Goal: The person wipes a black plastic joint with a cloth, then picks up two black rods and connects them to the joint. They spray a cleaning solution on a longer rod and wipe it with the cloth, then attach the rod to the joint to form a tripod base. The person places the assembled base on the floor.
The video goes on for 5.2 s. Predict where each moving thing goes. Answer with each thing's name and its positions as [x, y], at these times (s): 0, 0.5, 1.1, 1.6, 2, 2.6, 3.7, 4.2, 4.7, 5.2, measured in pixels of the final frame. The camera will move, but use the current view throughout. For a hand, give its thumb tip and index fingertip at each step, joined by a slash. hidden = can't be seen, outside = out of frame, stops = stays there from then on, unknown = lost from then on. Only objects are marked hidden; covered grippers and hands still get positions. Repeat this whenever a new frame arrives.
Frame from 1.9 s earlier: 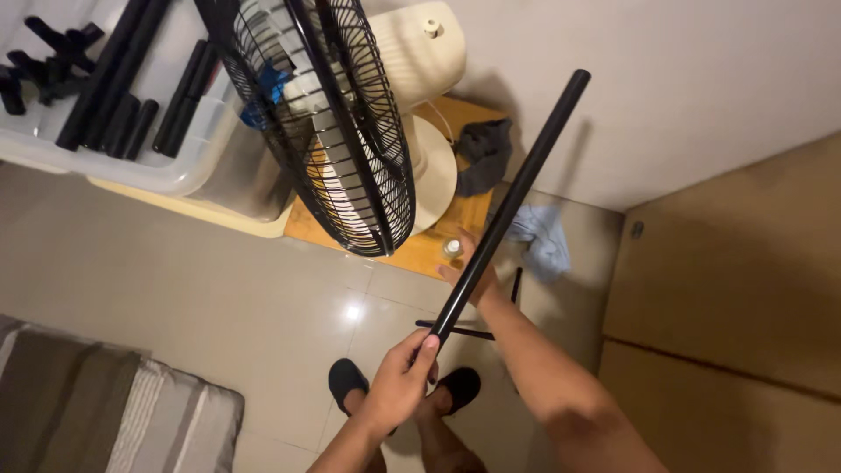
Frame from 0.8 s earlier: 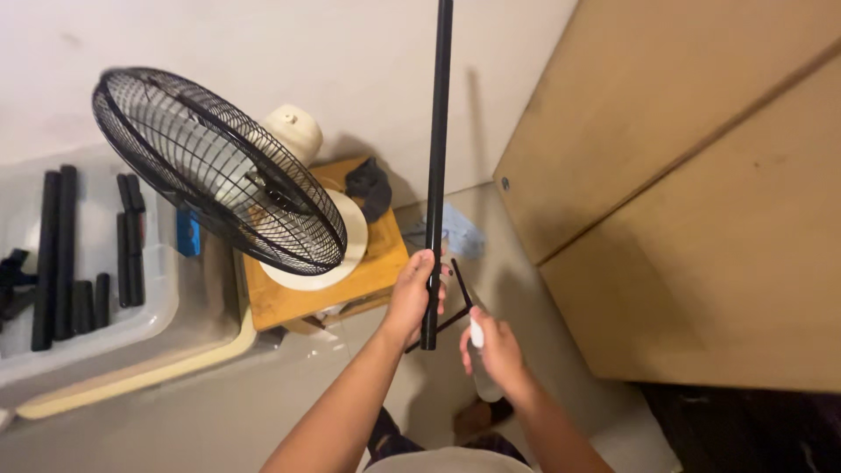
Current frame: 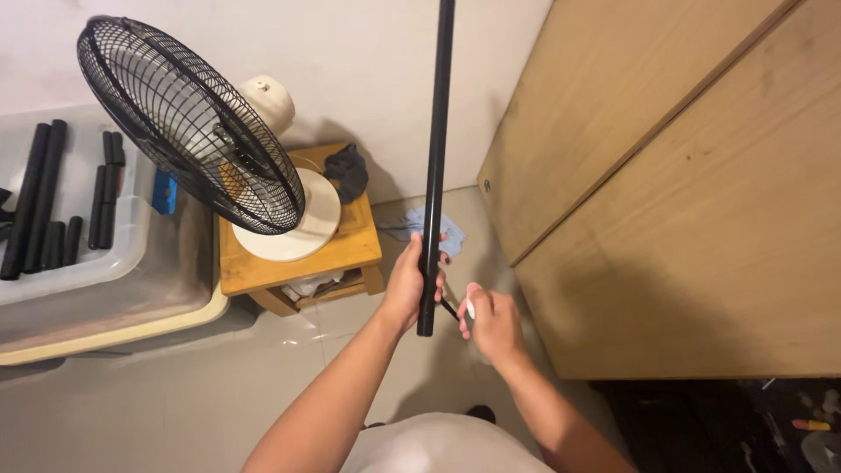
long black rod: [436, 158] [454, 171] [462, 191] [466, 200] [468, 210] [466, 209] [476, 205] [428, 197] [426, 182] [451, 202]
small spray bottle: [474, 322] [480, 287] [501, 248] [531, 188] [562, 124] [538, 170] [497, 208] [482, 306] [473, 348] [496, 236]
left hand: [415, 235]/[443, 239] [419, 254]/[447, 260] [414, 284]/[431, 298] [411, 294]/[425, 315] [413, 297]/[427, 318] [412, 294]/[424, 316] [437, 288]/[439, 278] [407, 254]/[431, 253] [409, 242]/[432, 242] [422, 263]/[445, 266]
right hand: [475, 287]/[462, 316] [481, 254]/[466, 286] [508, 209]/[487, 242] [541, 130]/[517, 174] [583, 59]/[553, 107] [550, 108]/[528, 154] [471, 190]/[482, 211] [475, 263]/[467, 299] [465, 308]/[460, 339] [502, 194]/[487, 227]

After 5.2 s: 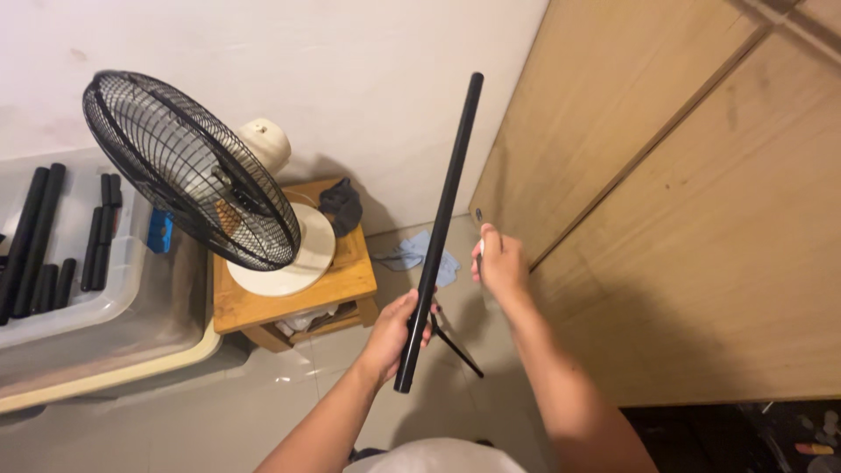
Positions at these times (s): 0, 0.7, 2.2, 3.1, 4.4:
long black rod: [440, 231] [456, 251] [406, 290] [419, 280] [399, 262]
small spray bottle: [485, 263] [529, 189] [374, 237] [350, 247] [350, 247]
dark gray cloth: [340, 206] [340, 206] [340, 206] [340, 206] [446, 254]
left hand: [414, 290]/[436, 292] [419, 309]/[436, 328] [377, 323]/[387, 336] [400, 306]/[409, 318] [375, 291]/[385, 308]
right hand: [489, 223]/[476, 254] [545, 140]/[524, 171] [360, 234]/[364, 232] [377, 213]/[377, 225] [484, 263]/[489, 253]

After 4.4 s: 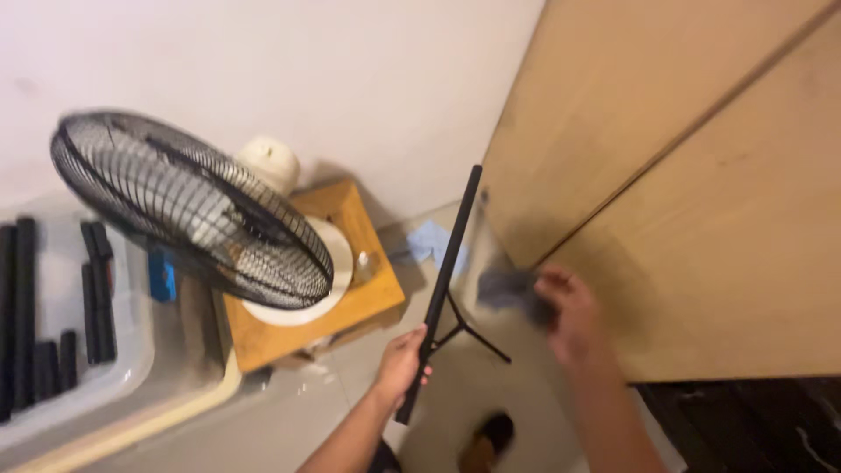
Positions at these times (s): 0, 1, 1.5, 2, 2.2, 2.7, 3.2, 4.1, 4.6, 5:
long black rod: [442, 289] [655, 295] [538, 292] [514, 291] [553, 266] [586, 272] [604, 277] [614, 254] [602, 266] [552, 262]
dark gray cloth: [516, 293] [574, 382] [605, 424] [595, 466] [621, 438] [614, 420] [631, 401] [633, 404] [623, 427] [598, 446]
left hand: [422, 326]/[433, 342] [628, 366]/[622, 359] [527, 288]/[536, 296] [496, 264]/[518, 272] [531, 292]/[559, 299] [574, 378]/[586, 387] [620, 390]/[595, 364] [619, 354]/[621, 362] [602, 355]/[583, 348] [570, 284]/[580, 306]
right hand: [543, 286]/[546, 274] [623, 374]/[613, 367] [594, 388]/[588, 381] [595, 408]/[571, 400] [614, 394]/[588, 398] [624, 381]/[608, 384] [607, 388]/[597, 382] [618, 370]/[600, 367] [622, 391]/[607, 382] [586, 403]/[569, 394]

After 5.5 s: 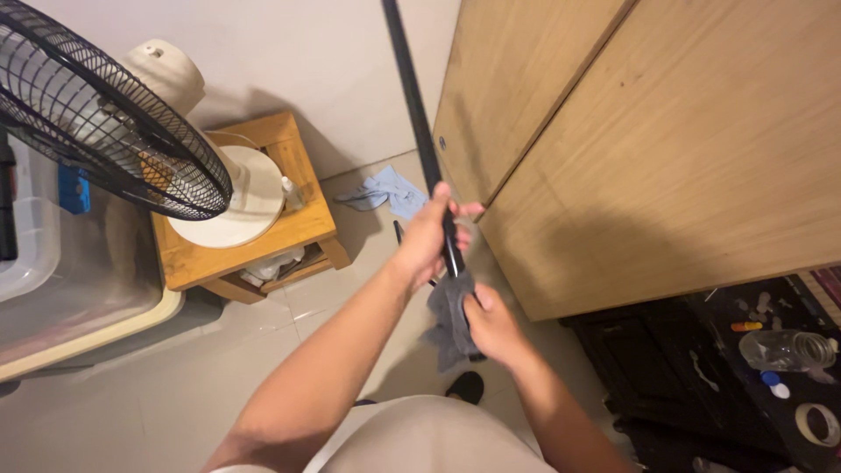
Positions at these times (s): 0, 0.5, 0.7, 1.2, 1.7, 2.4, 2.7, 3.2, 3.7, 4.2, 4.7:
long black rod: [431, 171] [504, 167] [511, 160] [508, 164] [499, 203] [483, 228] [480, 225] [484, 241] [494, 226] [482, 213] [485, 227]
dark gray cloth: [452, 319] [459, 252] [461, 252] [454, 231] [507, 130] [599, 98] [577, 98] [593, 100] [591, 105] [577, 105] [542, 114]
left hand: [440, 188]/[451, 212] [445, 255]/[433, 270] [460, 283]/[446, 307] [458, 274]/[458, 308] [425, 310]/[421, 347] [398, 339]/[382, 316] [423, 303]/[403, 297] [404, 315]/[398, 346] [407, 302]/[398, 333] [393, 295]/[383, 325] [417, 292]/[415, 337]
right hand: [461, 293]/[448, 295] [475, 240]/[463, 236] [472, 231]/[462, 235] [488, 189]/[472, 197] [561, 93]/[541, 103] [635, 67]/[640, 59] [630, 62]/[613, 57] [673, 63]/[618, 50] [671, 69]/[639, 67] [612, 73]/[622, 61] [606, 91]/[564, 70]

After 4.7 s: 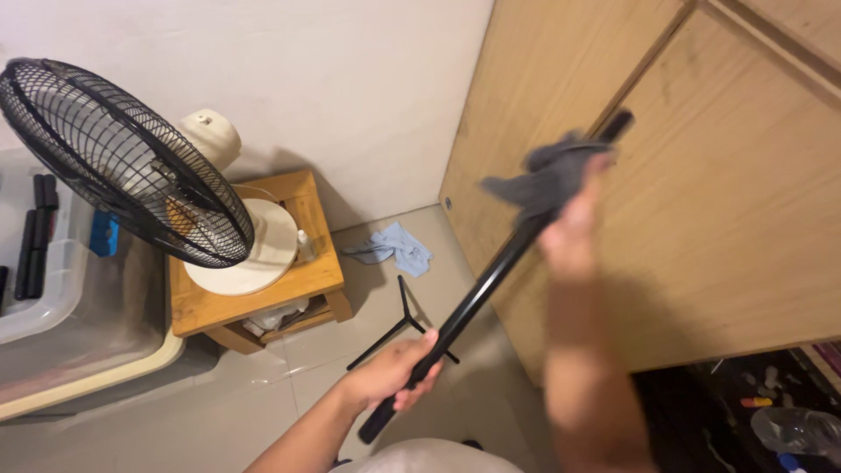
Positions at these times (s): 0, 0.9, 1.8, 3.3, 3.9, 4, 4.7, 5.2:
long black rod: [497, 273] [397, 280] [380, 255] [437, 323] [406, 253] [395, 237] [346, 250] [343, 257]
dark gray cloth: [549, 177] [407, 327] [437, 397] [421, 339] [452, 389] [447, 381] [425, 252] [327, 183]
left hand: [431, 331]/[427, 376] [394, 231]/[406, 245] [362, 187]/[370, 208] [409, 244]/[416, 254] [401, 199]/[410, 220] [398, 198]/[410, 220] [362, 253]/[364, 259] [355, 259]/[356, 267]
right hand: [606, 161]/[569, 142] [406, 321]/[401, 313] [454, 364]/[435, 371] [434, 299]/[421, 313] [462, 355]/[452, 365] [469, 341]/[466, 365] [419, 230]/[418, 224] [331, 152]/[333, 147]

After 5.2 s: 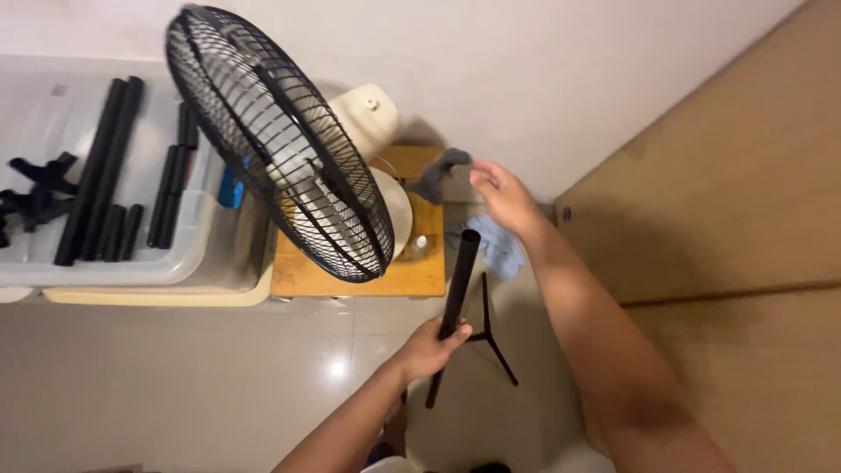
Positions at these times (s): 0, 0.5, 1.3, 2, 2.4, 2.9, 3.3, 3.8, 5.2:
long black rod: [452, 313] [542, 352] [565, 324] [560, 332] [560, 333] [557, 332] [542, 317] [595, 328] outside
black three-legged base: [488, 335] [488, 335] [488, 335] [488, 335] [488, 335] [488, 335] [488, 335] [503, 322] [498, 335]
left hand: [468, 328]/[462, 326] [523, 373]/[515, 363] [492, 401]/[473, 387] [494, 393]/[476, 379] [490, 383]/[472, 371] [489, 378]/[471, 367] [484, 378]/[466, 370] [489, 376]/[471, 361] [550, 413]/[542, 386]
right hand: [475, 177]/[475, 163] [567, 340]/[549, 330] [575, 328]/[578, 322] [566, 338]/[570, 332] [567, 339]/[570, 333] [562, 337]/[565, 332] [542, 317]/[546, 312] [610, 327]/[609, 321] outside

